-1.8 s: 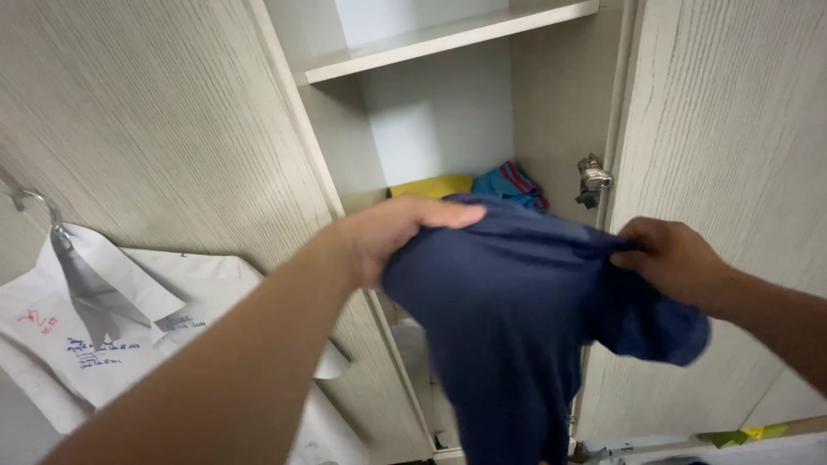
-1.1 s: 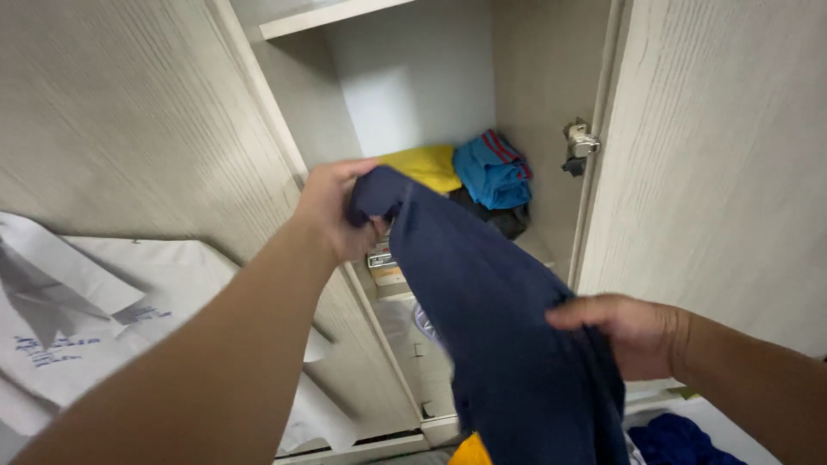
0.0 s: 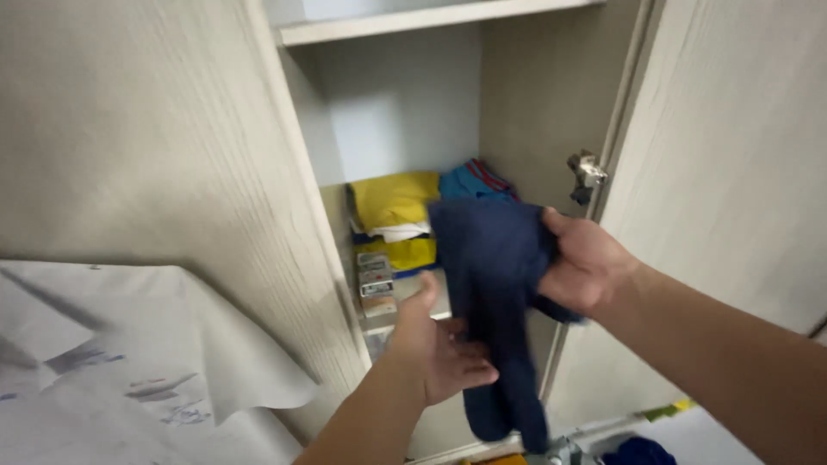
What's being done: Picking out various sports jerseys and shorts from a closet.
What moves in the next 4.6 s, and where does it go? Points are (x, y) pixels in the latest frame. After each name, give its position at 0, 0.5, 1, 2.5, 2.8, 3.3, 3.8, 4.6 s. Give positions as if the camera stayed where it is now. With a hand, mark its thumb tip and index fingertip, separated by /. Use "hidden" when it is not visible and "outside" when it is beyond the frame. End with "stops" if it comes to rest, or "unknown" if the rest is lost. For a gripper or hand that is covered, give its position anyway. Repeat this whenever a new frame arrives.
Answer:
navy blue shirt: (498, 291) (463, 294) (501, 291) (425, 200) (423, 192) (407, 194) stops
left hand: (428, 276)/(467, 331) (410, 249)/(462, 226) (463, 245)/(496, 281) (395, 176)/(361, 178) (420, 205)/(415, 212) (447, 200)/(440, 202) (493, 249)/(488, 259) (548, 461)/outside
right hand: (543, 208)/(497, 219) (491, 283)/(513, 220) (516, 228)/(503, 243) (478, 170)/(482, 180) (466, 202)/(466, 217) (474, 210)/(472, 222) (505, 267)/(497, 276) (623, 454)/(623, 464)

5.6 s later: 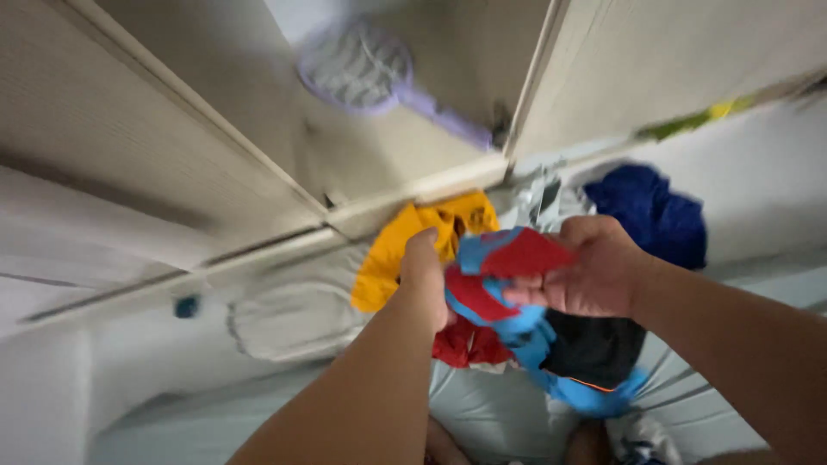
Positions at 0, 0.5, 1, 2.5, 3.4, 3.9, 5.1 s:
light blue bwin jersey with red trim: (517, 291) (544, 303) hidden hidden hidden hidden hidden
left hand: (439, 229)/(469, 245) (456, 93)/(468, 97) unknown
right hand: (552, 232)/(523, 239) (758, 172)/(638, 193) unknown

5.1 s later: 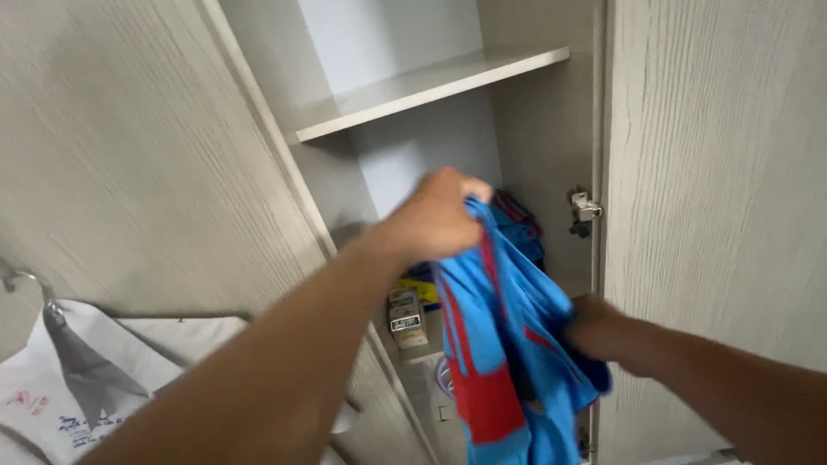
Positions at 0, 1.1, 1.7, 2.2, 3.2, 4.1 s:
light blue bwin jersey with red trim: (510, 355) (536, 362) (515, 367) (500, 375) (524, 390) (563, 394)
left hand: (464, 235)/(474, 227) (431, 328)/(419, 328) (428, 285)/(409, 296) (419, 304)/(412, 300) (427, 313)/(421, 311) (508, 311)/(519, 322)
right hand: (566, 335)/(558, 338) (645, 266)/(642, 263) (612, 333)/(622, 305) (625, 319)/(624, 290) (647, 297)/(651, 305) (557, 291)/(564, 294)

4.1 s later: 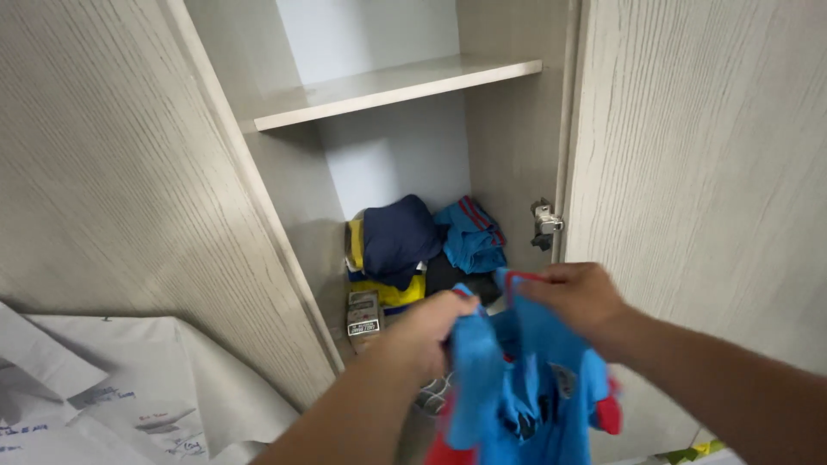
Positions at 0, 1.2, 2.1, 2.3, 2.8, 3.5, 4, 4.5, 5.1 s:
light blue bwin jersey with red trim: (523, 387) (504, 351) (475, 344) (497, 355) (478, 344) (453, 341) (445, 354) (457, 348) (432, 358)
left hand: (476, 305)/(485, 316) (482, 264)/(471, 257) (438, 251)/(447, 235) (443, 243)/(421, 236) (380, 252)/(390, 260) (323, 215)/(313, 210) (326, 233)/(316, 220) (324, 222)/(318, 212) (318, 221)/(318, 227)
right hand: (526, 288)/(531, 291) (518, 282)/(501, 282) (479, 246)/(462, 263) (483, 241)/(462, 259) (533, 248)/(521, 257) (560, 206)/(567, 199) (547, 249)/(558, 248) (562, 265)/(530, 246) (537, 268)/(524, 271)

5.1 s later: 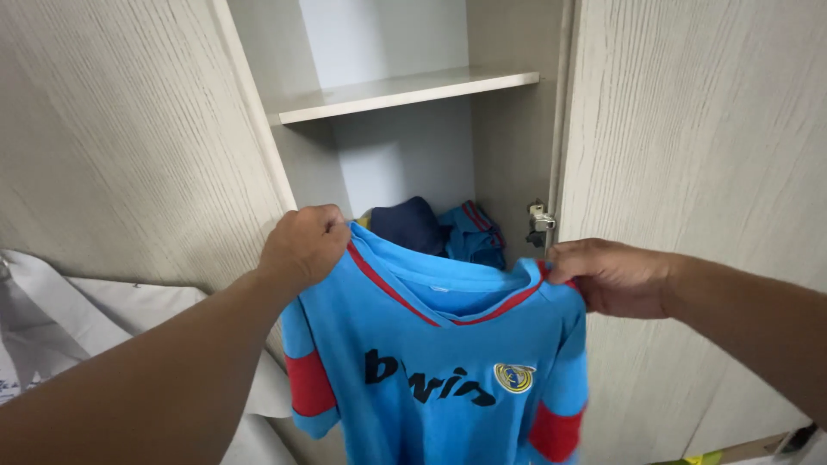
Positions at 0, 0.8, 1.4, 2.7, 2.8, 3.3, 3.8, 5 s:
light blue bwin jersey with red trim: (439, 359) (329, 425) outside outside outside (421, 429) (528, 393) (494, 345)
left hand: (340, 226)/(340, 231) (147, 361)/(153, 352) outside (65, 436)/(77, 442) (111, 418)/(125, 423) (282, 345)/(290, 343) (473, 300)/(484, 304) (484, 237)/(493, 234)
right hand: (541, 274)/(532, 281) (420, 352)/(419, 335) (319, 451)/(330, 436) (388, 391)/(352, 396) (395, 379)/(386, 397) (497, 325)/(501, 353) (500, 292)/(494, 296) (539, 364)/(542, 359)

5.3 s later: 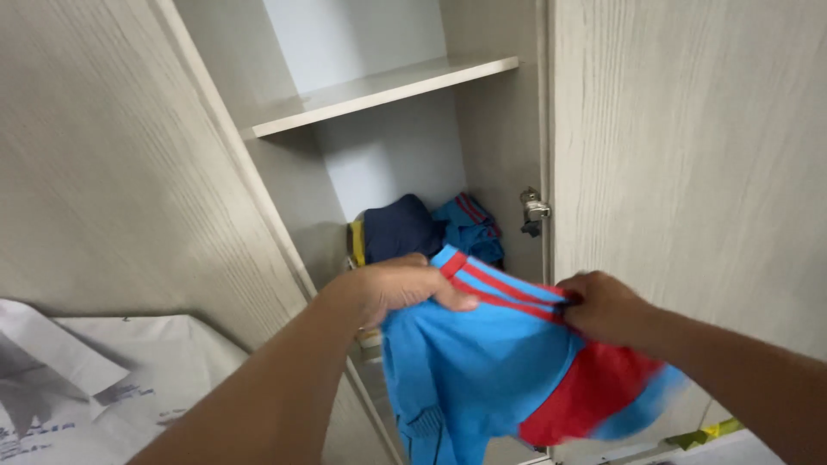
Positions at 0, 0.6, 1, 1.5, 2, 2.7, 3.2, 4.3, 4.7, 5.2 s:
light blue bwin jersey with red trim: (498, 362) (521, 371) (571, 366) (554, 359) (530, 371) outside outside outside outside hidden
blue shorts with red stripes: (468, 229) (468, 229) (468, 229) (449, 205) (411, 208) outside outside outside outside hidden
left hand: (472, 309)/(460, 301) (442, 270)/(440, 278) (461, 285)/(446, 271) (481, 281)/(479, 255) (449, 218)/(456, 215) outside outside outside outside outside
right hand: (565, 317)/(550, 311) (526, 322)/(507, 344) (545, 303)/(535, 325) (557, 321)/(554, 338) (529, 322)/(520, 340) outside outside outside outside outside

